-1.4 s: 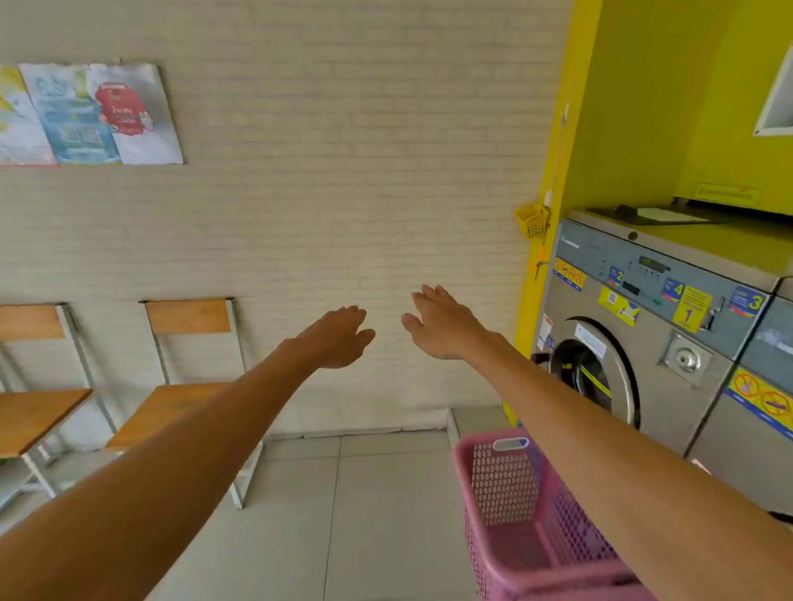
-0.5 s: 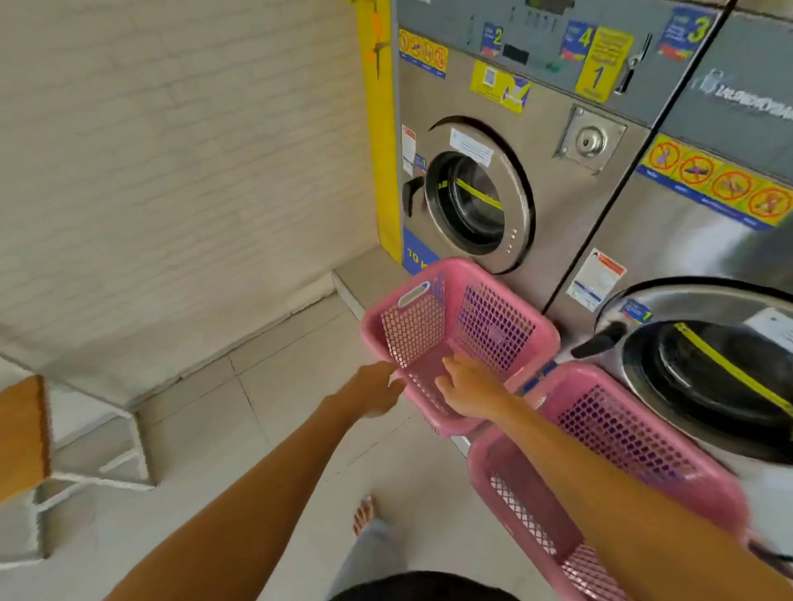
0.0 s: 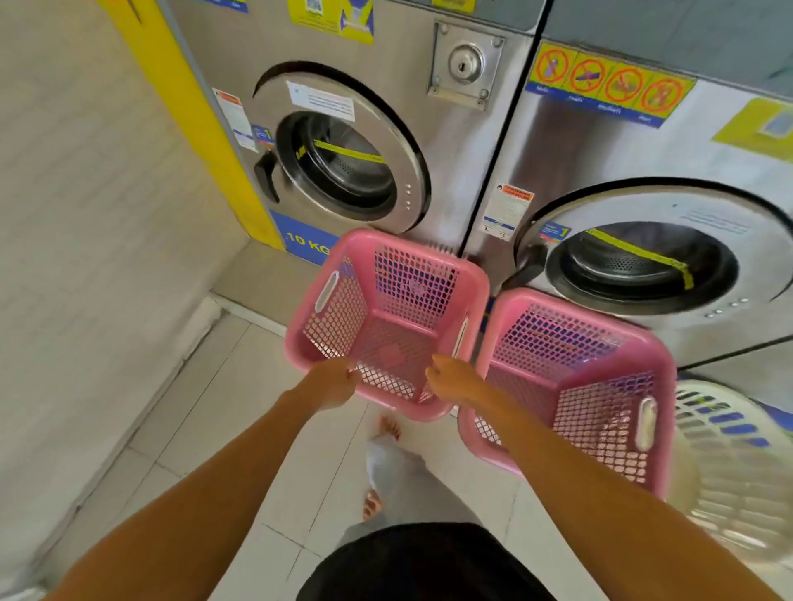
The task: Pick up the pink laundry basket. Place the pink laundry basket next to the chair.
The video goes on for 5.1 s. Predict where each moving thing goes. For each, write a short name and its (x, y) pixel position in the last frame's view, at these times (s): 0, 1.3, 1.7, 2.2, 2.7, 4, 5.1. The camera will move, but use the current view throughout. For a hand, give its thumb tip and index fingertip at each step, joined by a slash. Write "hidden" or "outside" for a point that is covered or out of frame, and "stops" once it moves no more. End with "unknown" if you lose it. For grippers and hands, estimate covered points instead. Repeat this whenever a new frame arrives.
pink laundry basket: (390, 325) (381, 320) (362, 330) (298, 342) (202, 556) outside hidden
left hand: (354, 371)/(356, 368) (316, 307)/(308, 283) (284, 313)/(273, 276) (210, 377)/(162, 344) outside unknown
right hand: (427, 368)/(433, 361) (454, 351)/(478, 322) (443, 334)/(454, 296) (381, 288)/(366, 256) (240, 415)/(185, 400) outside unknown

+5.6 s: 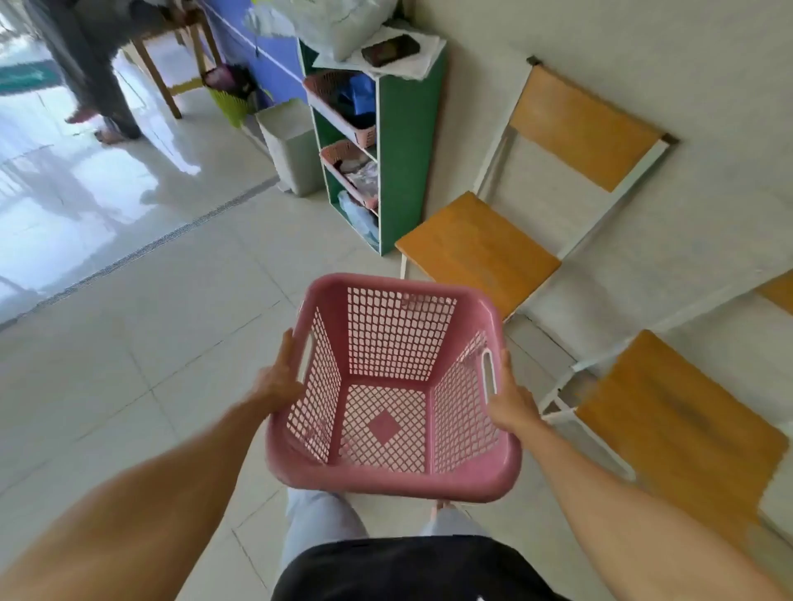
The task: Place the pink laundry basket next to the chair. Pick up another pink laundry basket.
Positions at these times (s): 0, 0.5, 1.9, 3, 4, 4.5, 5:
pink laundry basket: (393, 389) (377, 374) (402, 358) stops
left hand: (302, 388)/(291, 328) (311, 327)/(322, 274) (349, 321)/(363, 291) (480, 572)/(510, 577) outside unknown
right hand: (495, 395)/(507, 343) (459, 408)/(487, 378) (439, 412)/(469, 392) outside unknown

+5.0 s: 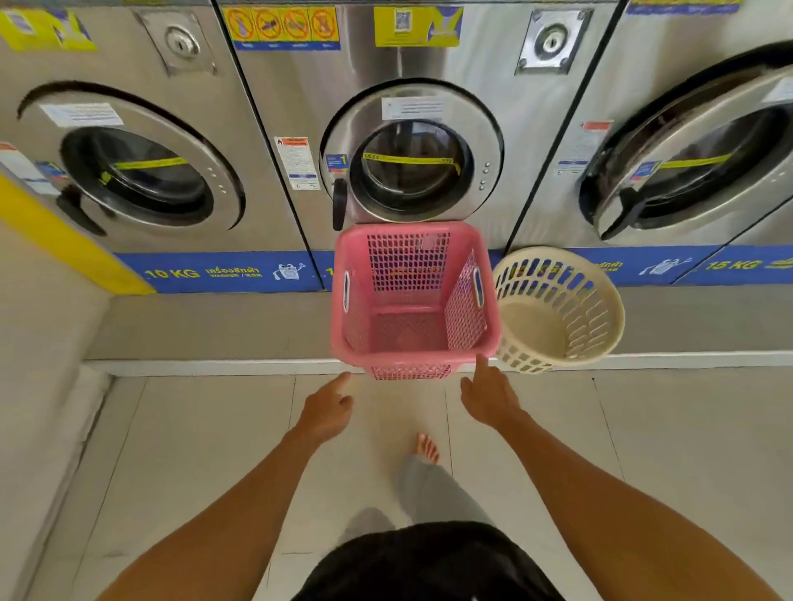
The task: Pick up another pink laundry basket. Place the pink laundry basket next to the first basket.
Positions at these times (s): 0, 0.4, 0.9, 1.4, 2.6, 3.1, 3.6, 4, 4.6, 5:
pink laundry basket: (413, 301) (413, 301) (409, 309) (407, 328) (277, 560) outside outside outside outside outside
left hand: (346, 397)/(348, 370) (357, 337)/(357, 321) (344, 312)/(346, 290) (342, 316)/(336, 277) outside outside unknown
right hand: (466, 380)/(481, 357) (469, 321)/(478, 311) (473, 302)/(488, 286) (482, 292)/(484, 257) (246, 438)/(199, 424) outside outside outside outside outside

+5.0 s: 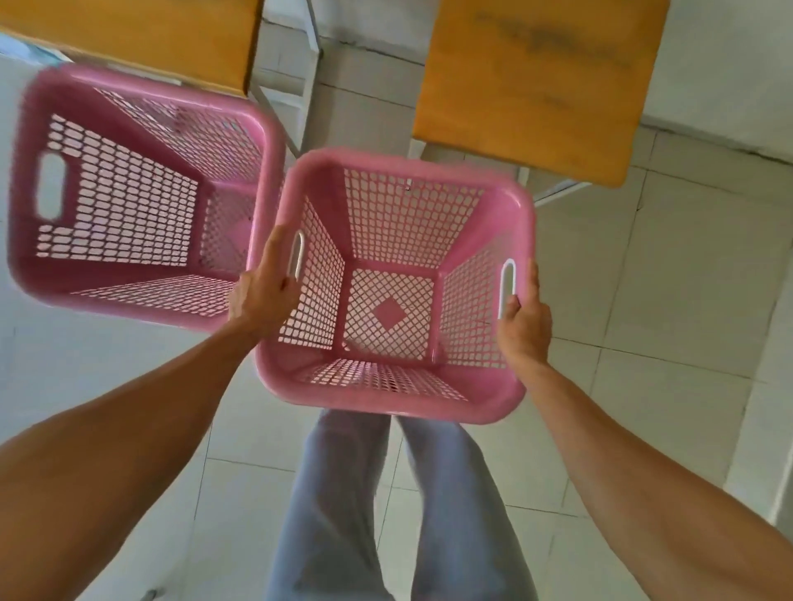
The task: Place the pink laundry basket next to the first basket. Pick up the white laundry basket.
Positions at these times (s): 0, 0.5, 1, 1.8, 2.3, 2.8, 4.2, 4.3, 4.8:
pink laundry basket: (396, 288) (393, 255) (389, 264) (381, 251) (367, 253) stops
left hand: (283, 279)/(282, 219) (291, 254)/(293, 192) (312, 283)/(294, 228) (276, 275)/(260, 216) (360, 333)/(369, 262) (520, 374)/(557, 321) outside outside outside
right hand: (520, 293)/(539, 257) (497, 274)/(516, 246) (484, 293)/(504, 263) (474, 278)/(496, 244) (534, 325)/(563, 291) (717, 498)/(672, 494) outside outside outside

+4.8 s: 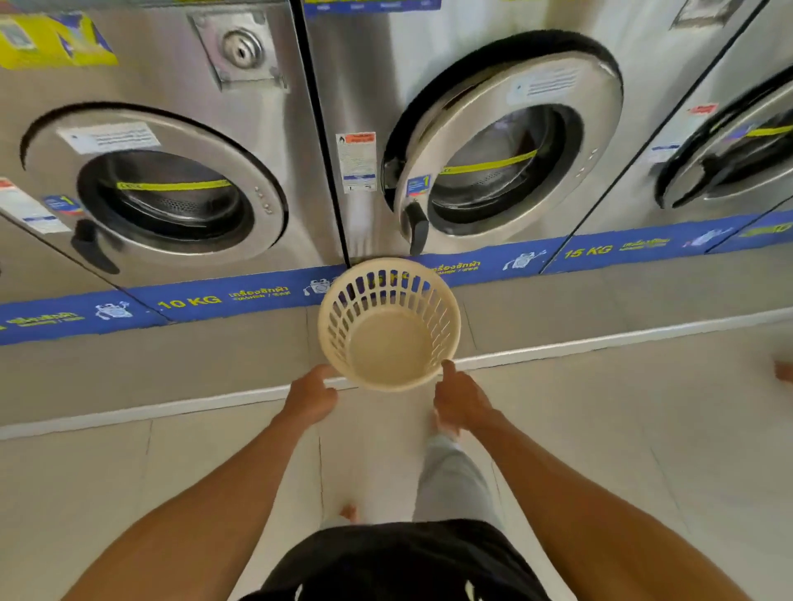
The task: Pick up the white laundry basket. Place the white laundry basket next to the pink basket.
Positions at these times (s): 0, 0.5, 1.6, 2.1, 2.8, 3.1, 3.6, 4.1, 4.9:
round white laundry basket: (389, 326) (389, 326) (388, 367) (341, 432) outside outside outside outside outside
left hand: (328, 392)/(334, 367) (378, 391)/(366, 374) (350, 398)/(316, 374) (321, 522)/(253, 525) outside outside outside outside outside
right hand: (440, 389)/(445, 364) (471, 336)/(464, 320) (453, 323)/(440, 301) (377, 356)/(349, 328) (152, 532)/(91, 540) outside outside outside outside

